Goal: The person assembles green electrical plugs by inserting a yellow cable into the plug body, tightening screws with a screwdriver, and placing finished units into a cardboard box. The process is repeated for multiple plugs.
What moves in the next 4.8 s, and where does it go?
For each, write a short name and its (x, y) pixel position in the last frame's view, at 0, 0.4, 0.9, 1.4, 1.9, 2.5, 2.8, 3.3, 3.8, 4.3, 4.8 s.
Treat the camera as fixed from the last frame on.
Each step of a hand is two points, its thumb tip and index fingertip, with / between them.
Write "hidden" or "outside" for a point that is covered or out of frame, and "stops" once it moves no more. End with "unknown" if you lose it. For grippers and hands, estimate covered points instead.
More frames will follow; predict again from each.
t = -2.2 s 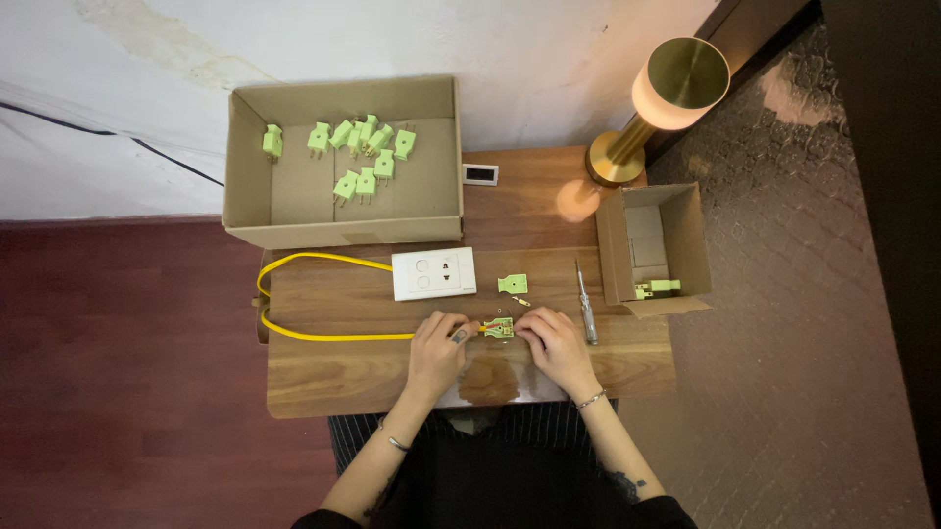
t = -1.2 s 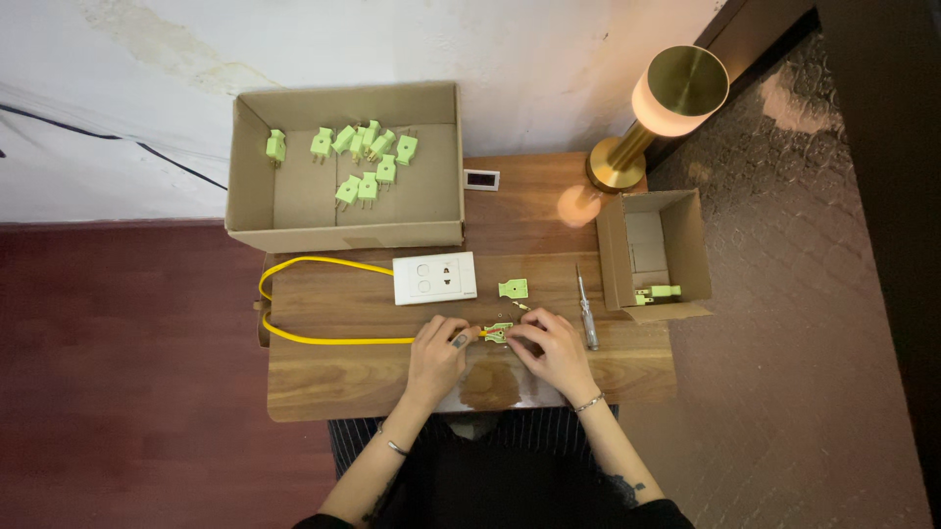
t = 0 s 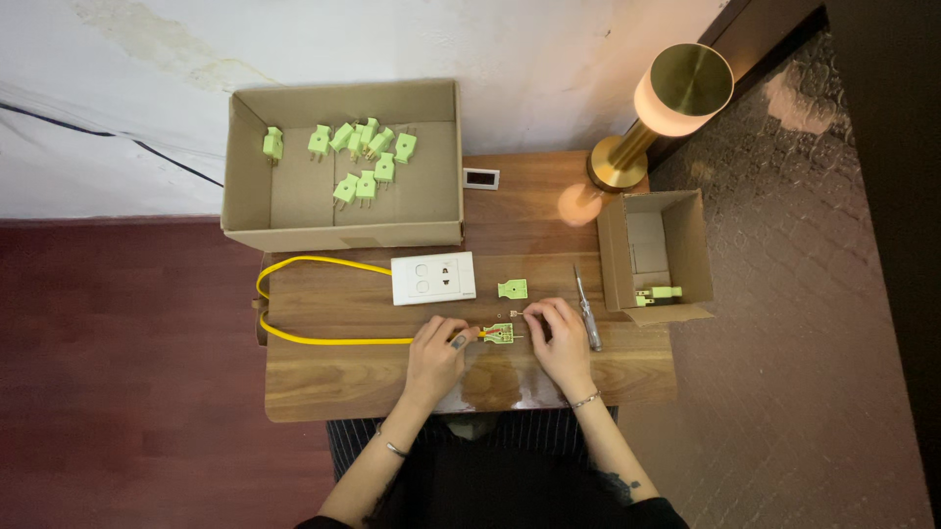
right hand: (528, 316)/(526, 315) (519, 330)/(519, 329) (516, 332)/(517, 328) (509, 339)/(510, 332) (512, 338)/(512, 330) (510, 339)/(510, 328) (510, 337)/(511, 328) (511, 339)/(510, 329) (512, 335)/(511, 327) (525, 300)/(525, 277) (534, 300)/(533, 290)

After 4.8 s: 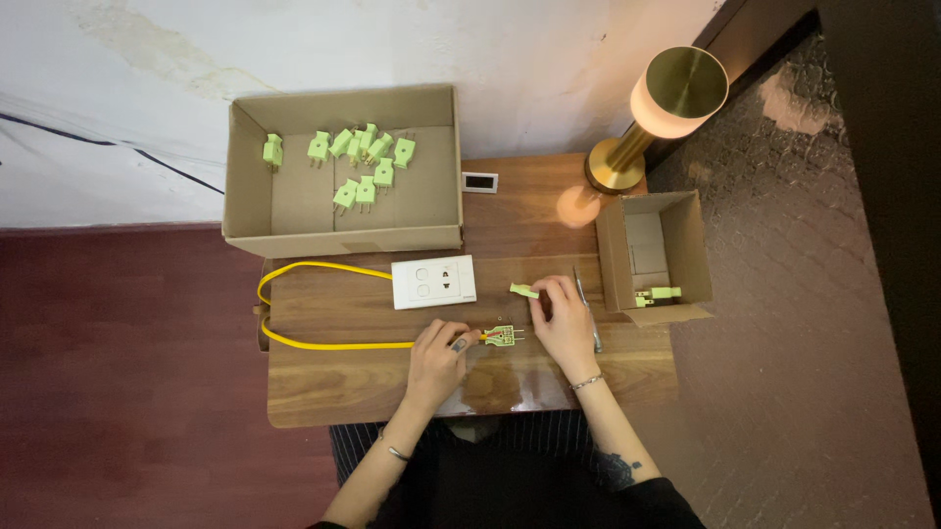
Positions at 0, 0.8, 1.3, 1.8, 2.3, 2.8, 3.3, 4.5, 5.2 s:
green plug cover: (523, 291) (521, 296) (508, 329) (501, 336) stops
left hand: (469, 336)/(477, 338) (467, 336)/(476, 340) (465, 335)/(477, 338) (468, 336)/(477, 339) (465, 335)/(476, 340) (467, 336)/(477, 339) (472, 337)/(477, 340) (503, 345)/(499, 332) (500, 346)/(499, 337)
right hand: (534, 302)/(533, 293) (524, 311)/(526, 287) (512, 344)/(513, 319) (505, 350)/(503, 327) (504, 350)/(502, 327) (505, 349)/(503, 328) (506, 350)/(506, 328) (506, 344)/(516, 327) (499, 346)/(504, 330)

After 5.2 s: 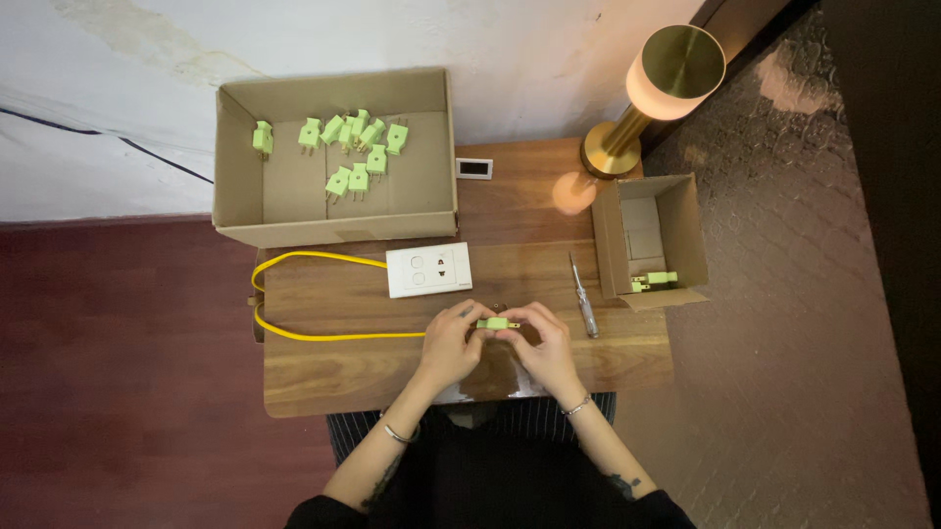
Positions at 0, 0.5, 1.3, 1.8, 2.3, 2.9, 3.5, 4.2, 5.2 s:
green plug body: (496, 323) (499, 326) (508, 327) (508, 328) (505, 329) (509, 328) stops
left hand: (496, 331)/(494, 323) (496, 333)/(495, 326) (494, 336)/(493, 335) (495, 340)/(492, 338) (495, 310)/(490, 306) (499, 313)/(487, 310) (500, 336)/(492, 333) stops
right hand: (495, 332)/(500, 315) (506, 337)/(503, 321) stops

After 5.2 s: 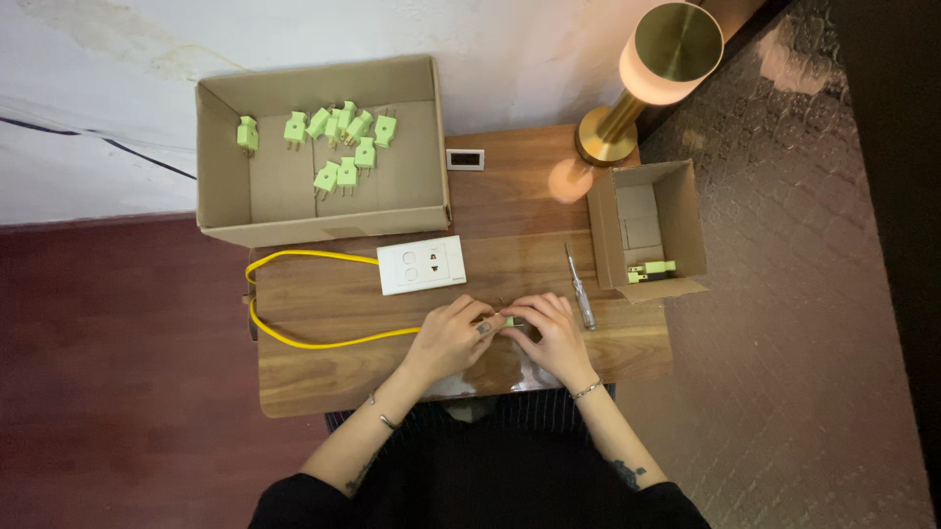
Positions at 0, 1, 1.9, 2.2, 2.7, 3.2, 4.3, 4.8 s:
green plug body: (510, 322) (493, 310) (494, 292) (492, 292) (492, 292) (492, 296) (492, 297) (503, 296)
left hand: (491, 334)/(488, 328) (492, 323)/(485, 312) (483, 286)/(496, 288) (479, 287)/(495, 289) (479, 289)/(494, 291) (484, 292)/(495, 292) (485, 295)/(496, 296) (495, 296)/(501, 296)
right hand: (503, 330)/(504, 315) (511, 299)/(509, 292) (508, 307)/(510, 304) (506, 308)/(507, 306) (518, 300)/(517, 295) (497, 307)/(496, 301) (498, 308)/(493, 295) (501, 292)/(501, 282)

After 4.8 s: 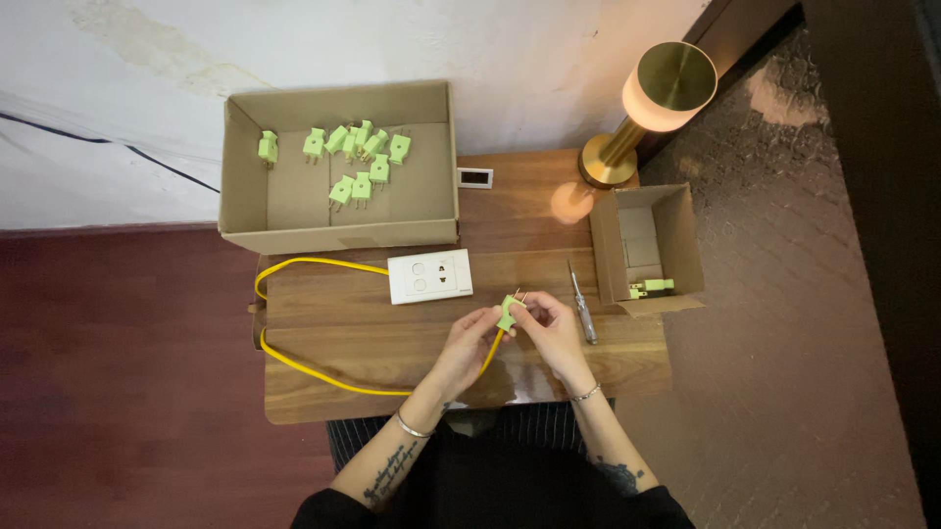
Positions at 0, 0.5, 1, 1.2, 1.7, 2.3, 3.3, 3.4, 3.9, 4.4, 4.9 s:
clear-handled screwdriver: (582, 307) (582, 307) (578, 311) (576, 318) (552, 325) stops
right hand: (507, 307)/(508, 298) (543, 314)/(543, 305) (580, 328)/(590, 326) (582, 334)/(587, 327) (573, 339)/(562, 331) (568, 336)/(557, 330) (551, 330)/(567, 342) (549, 332)/(557, 330) (558, 340)/(563, 335) (555, 328)/(575, 331) (556, 335)/(564, 334)

